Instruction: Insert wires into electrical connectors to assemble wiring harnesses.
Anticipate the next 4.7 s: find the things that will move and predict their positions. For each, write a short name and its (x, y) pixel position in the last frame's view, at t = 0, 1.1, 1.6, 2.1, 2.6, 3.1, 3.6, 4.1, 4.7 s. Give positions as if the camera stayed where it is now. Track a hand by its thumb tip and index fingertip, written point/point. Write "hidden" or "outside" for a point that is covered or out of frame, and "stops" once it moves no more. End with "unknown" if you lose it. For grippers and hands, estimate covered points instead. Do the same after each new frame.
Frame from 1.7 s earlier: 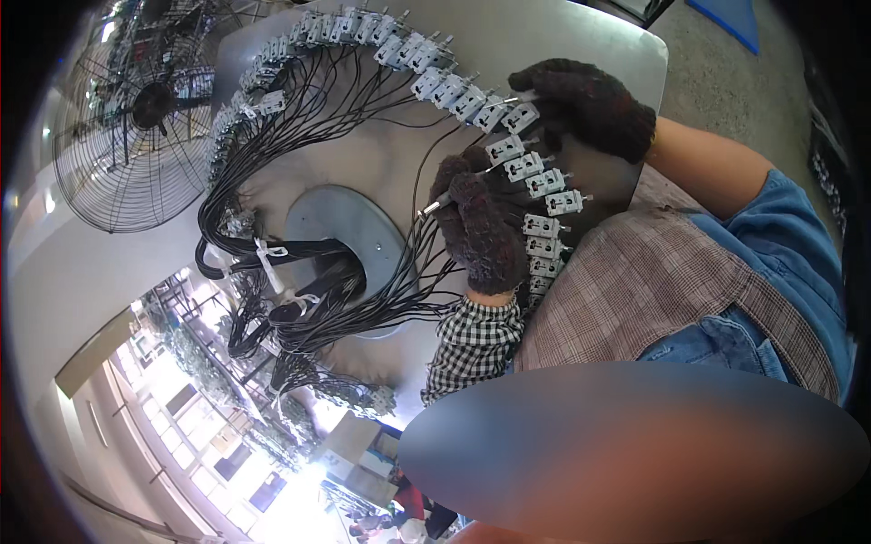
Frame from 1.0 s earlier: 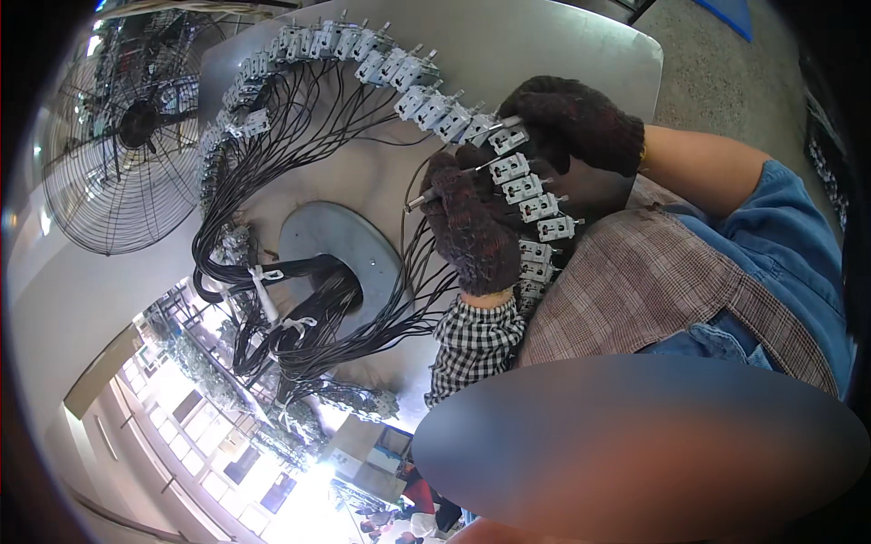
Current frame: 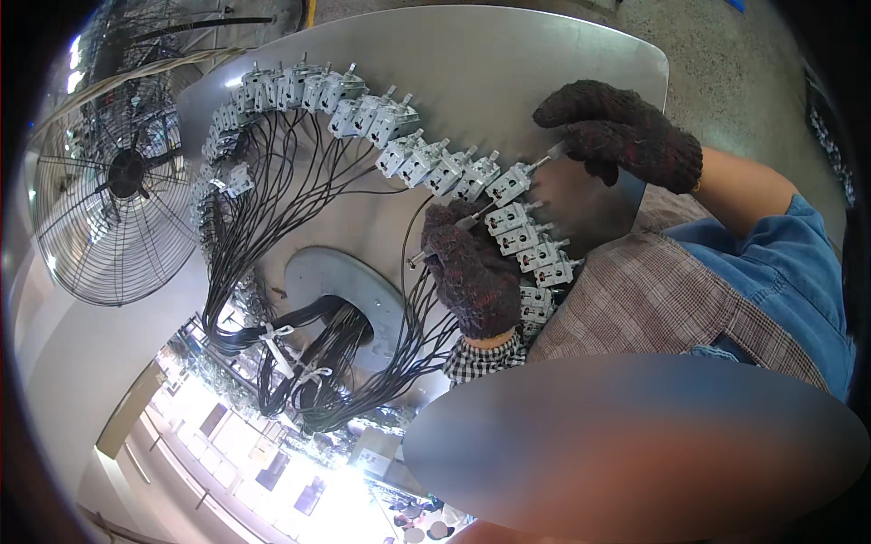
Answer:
slim metal screwdriver: (442, 242) (439, 239) (439, 242) (439, 240) (439, 243) (439, 240) (436, 244) (440, 273) (438, 262)
slim metal screwdriver: (553, 152) (548, 152) (546, 151) (543, 155) (546, 151) (546, 152) (545, 151) (575, 172) (557, 196)
left hand: (442, 238)/(441, 207) (453, 225)/(452, 203) (445, 225)/(455, 207) (448, 224)/(452, 199) (444, 230)/(450, 204) (441, 228)/(450, 201) (441, 234)/(448, 204) (450, 260)/(457, 228) (439, 250)/(454, 226)
right hand: (574, 131)/(550, 117) (551, 117)/(535, 121) (553, 116)/(532, 113) (552, 125)/(527, 116) (551, 115)/(530, 111) (545, 113)/(531, 118) (556, 125)/(524, 103) (597, 150)/(570, 119) (574, 227)/(570, 169)

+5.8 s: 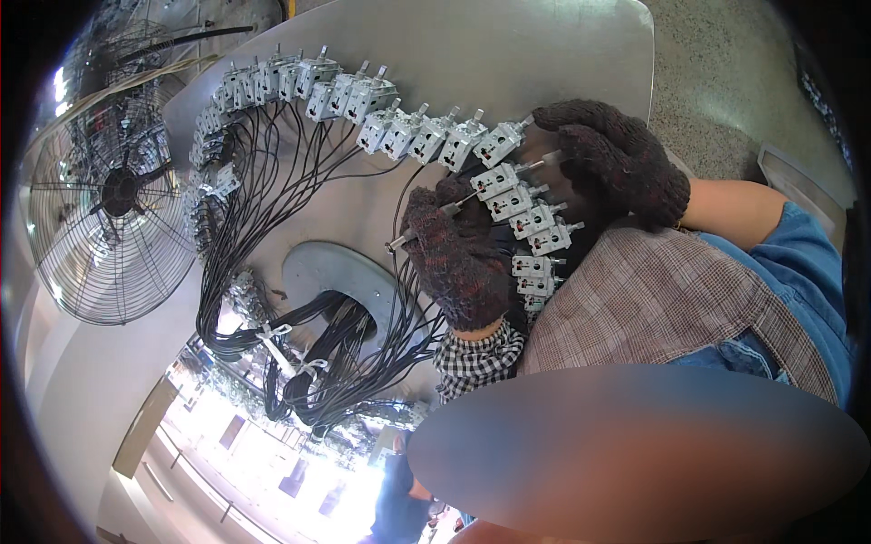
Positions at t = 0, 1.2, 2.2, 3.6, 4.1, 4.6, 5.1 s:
right hand: (570, 162)/(547, 130) (559, 123)/(539, 109) (563, 131)/(540, 101) (551, 119)/(533, 110) (563, 123)/(536, 100) (558, 127)/(534, 111) (563, 136)/(538, 100)

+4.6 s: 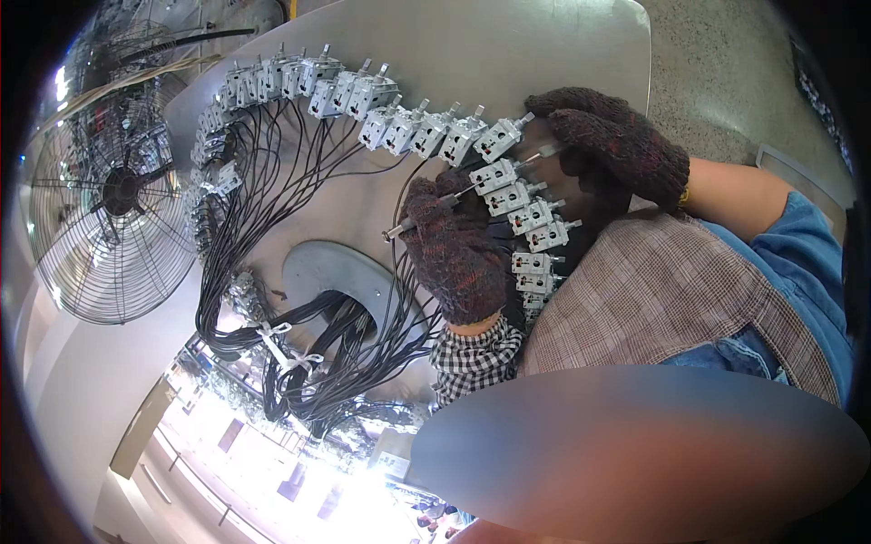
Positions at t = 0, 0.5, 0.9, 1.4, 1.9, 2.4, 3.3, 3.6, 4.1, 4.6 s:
slim metal screwdriver: (419, 218) (418, 220) (418, 219) (420, 224) (434, 238) (431, 233) stops
slim metal screwdriver: (546, 151) (547, 151) (548, 152) (553, 149) (559, 174) stops
left hand: (428, 208)/(430, 182) (426, 210)/(426, 179) (425, 211)/(428, 177) (427, 215)/(434, 180) (439, 220)/(459, 206) (441, 222)/(462, 195) (448, 215)/(462, 194) (450, 216)/(460, 195) (444, 220)/(456, 196) (439, 222)/(456, 197)
right hand: (560, 124)/(536, 109) (566, 132)/(540, 98) (564, 132)/(538, 100) (575, 141)/(549, 102) (580, 166)/(557, 121) (584, 166)/(563, 123) (580, 147)/(556, 133) (581, 144)/(557, 124) (582, 152)/(558, 129) (584, 152)/(558, 126)

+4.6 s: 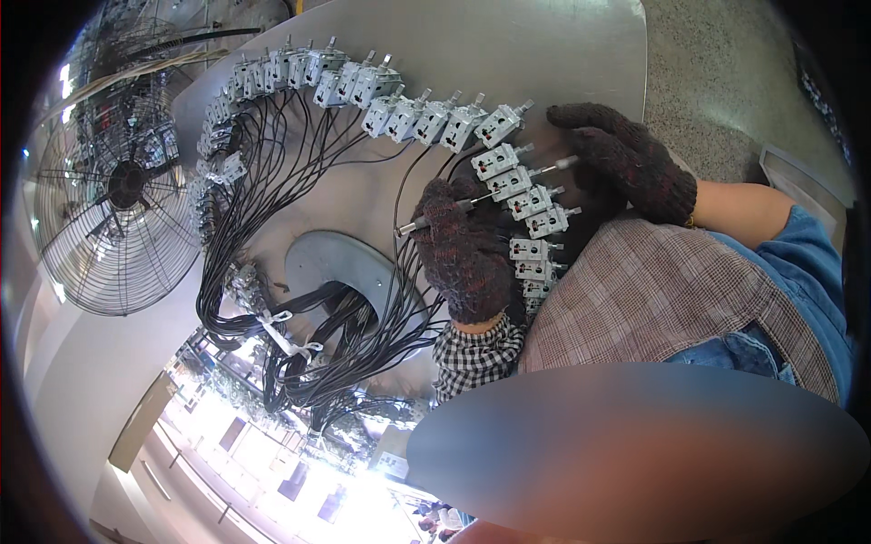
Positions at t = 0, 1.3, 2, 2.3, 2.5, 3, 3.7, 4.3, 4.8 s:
slim metal screwdriver: (433, 218) (454, 238) (452, 237) (452, 236) (453, 233) (451, 234) (454, 235) (468, 309) (446, 255)
slim metal screwdriver: (563, 163) (575, 183) (573, 179) (574, 178) (575, 179) (575, 180) (587, 171) (552, 187) (538, 171)
left hand: (441, 208)/(458, 185) (458, 224)/(476, 202) (458, 221)/(489, 205) (465, 220)/(493, 201) (468, 221)/(493, 201) (458, 216)/(490, 201) (456, 224)/(493, 206) (498, 305)/(501, 269) (470, 248)/(485, 227)
right hand: (585, 141)/(559, 116) (592, 204)/(586, 170) (593, 194)/(586, 165) (591, 151)/(566, 137) (589, 152)/(565, 142) (589, 151)/(567, 137) (606, 164)/(578, 130) (572, 197)/(530, 168) (556, 185)/(517, 150)

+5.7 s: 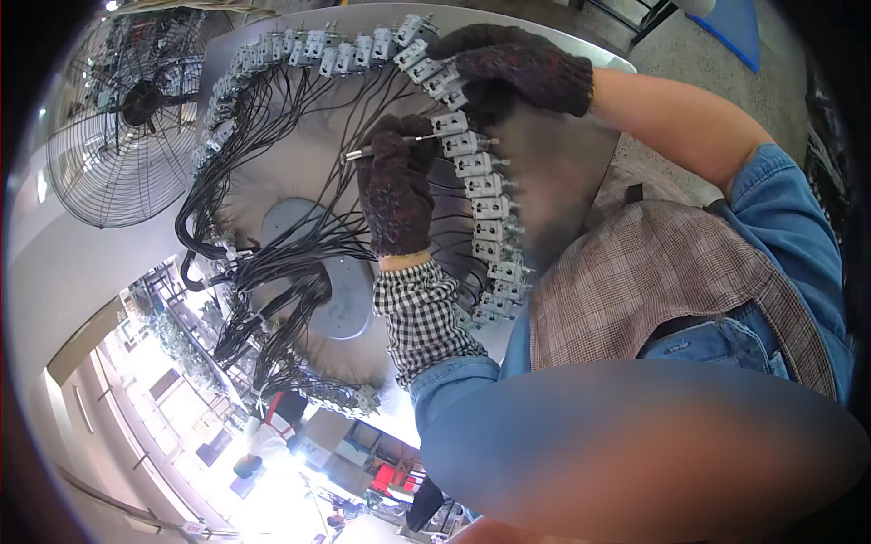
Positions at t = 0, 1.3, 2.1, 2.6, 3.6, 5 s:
slim metal screwdriver: (377, 148) (378, 146) (380, 143) (395, 143) (391, 133) (407, 128)
slim metal screwdriver: (449, 60) outside (470, 55) (535, 71) (520, 69) (529, 82)
bundle of black wires with metal connectors: (297, 184) (276, 176) stops
left hand: (389, 138)/(396, 123) (393, 137)/(406, 111) (380, 121)/(418, 103) (398, 129)/(415, 112) (407, 120)/(430, 100) (459, 133)/(449, 116)
right hand: (464, 69)/(438, 59) (459, 1)/outside (496, 44)/(474, 32) (558, 62)/(534, 44) (534, 40)/(509, 33) (530, 49)/(517, 59)

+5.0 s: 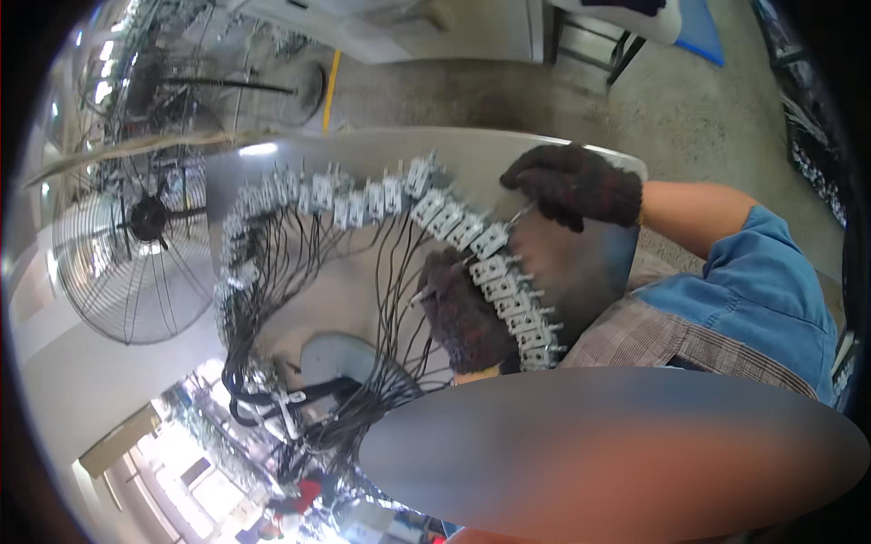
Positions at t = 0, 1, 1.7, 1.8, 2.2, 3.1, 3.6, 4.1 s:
slim metal screwdriver: (435, 283) (423, 295) (428, 292) (428, 292) (426, 295) (424, 316) stops
slim metal screwdriver: (525, 209) (520, 209) (522, 207) (522, 209) (516, 211) (544, 214) (530, 253) (530, 256)
left hand: (480, 278)/(467, 263) (474, 272)/(469, 253) (463, 269)/(470, 253) (450, 267)/(473, 254) (423, 282)/(445, 258) (437, 297)/(451, 276) stops
right hand: (521, 180)/(510, 185) (519, 183)/(507, 184) (521, 182)/(509, 180) (522, 179)/(507, 180) (523, 186)/(504, 178) (560, 195)/(535, 172) (550, 242)/(532, 210) (548, 247)/(532, 218)

